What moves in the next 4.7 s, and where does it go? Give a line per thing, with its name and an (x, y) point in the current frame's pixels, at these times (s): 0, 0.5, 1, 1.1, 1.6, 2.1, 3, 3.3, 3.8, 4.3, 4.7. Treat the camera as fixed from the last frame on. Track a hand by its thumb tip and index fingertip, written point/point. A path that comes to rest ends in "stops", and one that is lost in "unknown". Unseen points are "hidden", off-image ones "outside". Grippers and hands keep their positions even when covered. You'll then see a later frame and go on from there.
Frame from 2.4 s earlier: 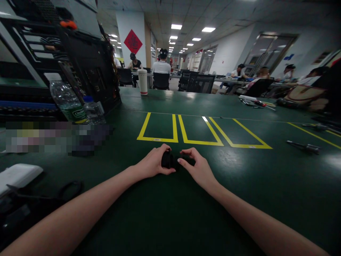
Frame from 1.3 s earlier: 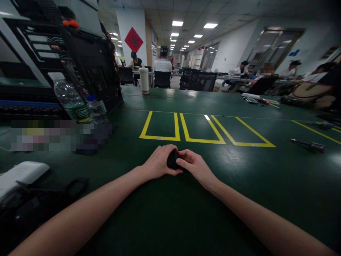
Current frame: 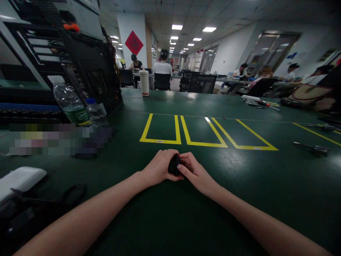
right hand: (180, 166)/(177, 161) (179, 169)/(178, 160) (180, 168)/(178, 166) (180, 168)/(178, 164) (182, 165)/(181, 165) (180, 173)/(179, 166) (182, 166)/(181, 166) (181, 167)/(181, 165) (183, 167)/(181, 162) (184, 169)/(181, 166) (182, 169)/(180, 165)

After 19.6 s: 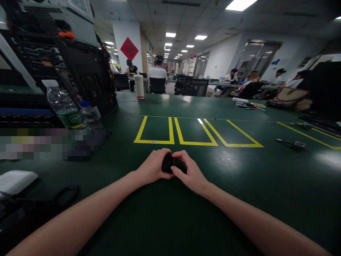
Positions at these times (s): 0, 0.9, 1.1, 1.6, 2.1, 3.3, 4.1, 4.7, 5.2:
right hand: (173, 167)/(171, 159) (173, 165)/(171, 156) (173, 164)/(170, 157) (174, 165)/(171, 155) (177, 162)/(177, 155) (172, 167)/(170, 159) (173, 164)/(170, 157) (174, 163)/(170, 160) (173, 166)/(169, 160)

